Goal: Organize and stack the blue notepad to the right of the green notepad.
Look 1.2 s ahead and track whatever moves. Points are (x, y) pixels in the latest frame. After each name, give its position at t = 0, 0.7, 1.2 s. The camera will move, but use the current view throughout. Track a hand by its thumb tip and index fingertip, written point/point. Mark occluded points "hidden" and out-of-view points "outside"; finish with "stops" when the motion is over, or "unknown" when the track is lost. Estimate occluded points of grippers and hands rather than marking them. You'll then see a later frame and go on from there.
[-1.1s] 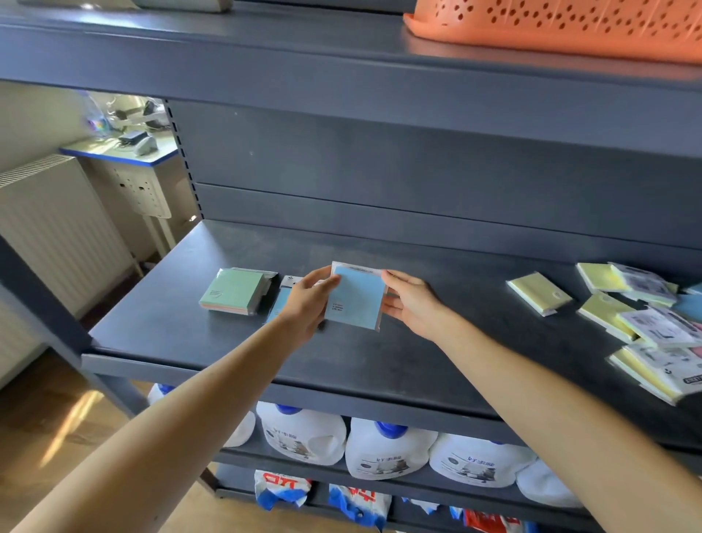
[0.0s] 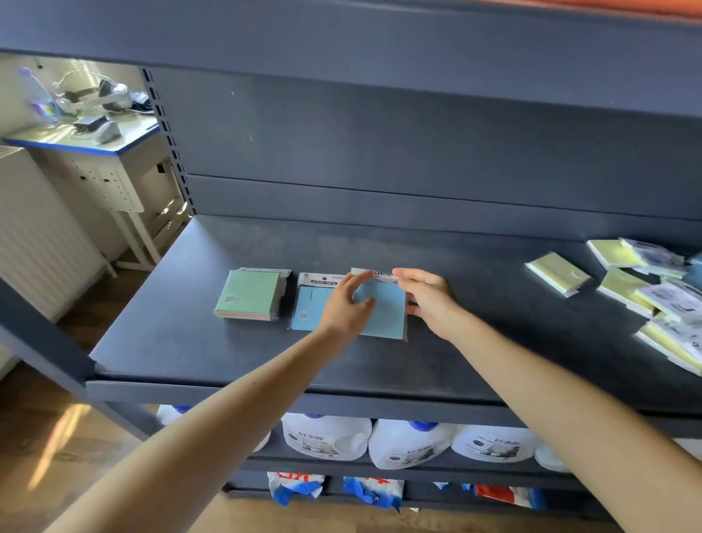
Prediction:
blue notepad in clear wrapper: (380, 306) (328, 305) (328, 306)
left hand: (369, 298)/(374, 268) (317, 292)/(319, 264) (338, 311)/(339, 279)
right hand: (401, 284)/(389, 272) (344, 278)/(337, 272) (347, 283)/(335, 273)

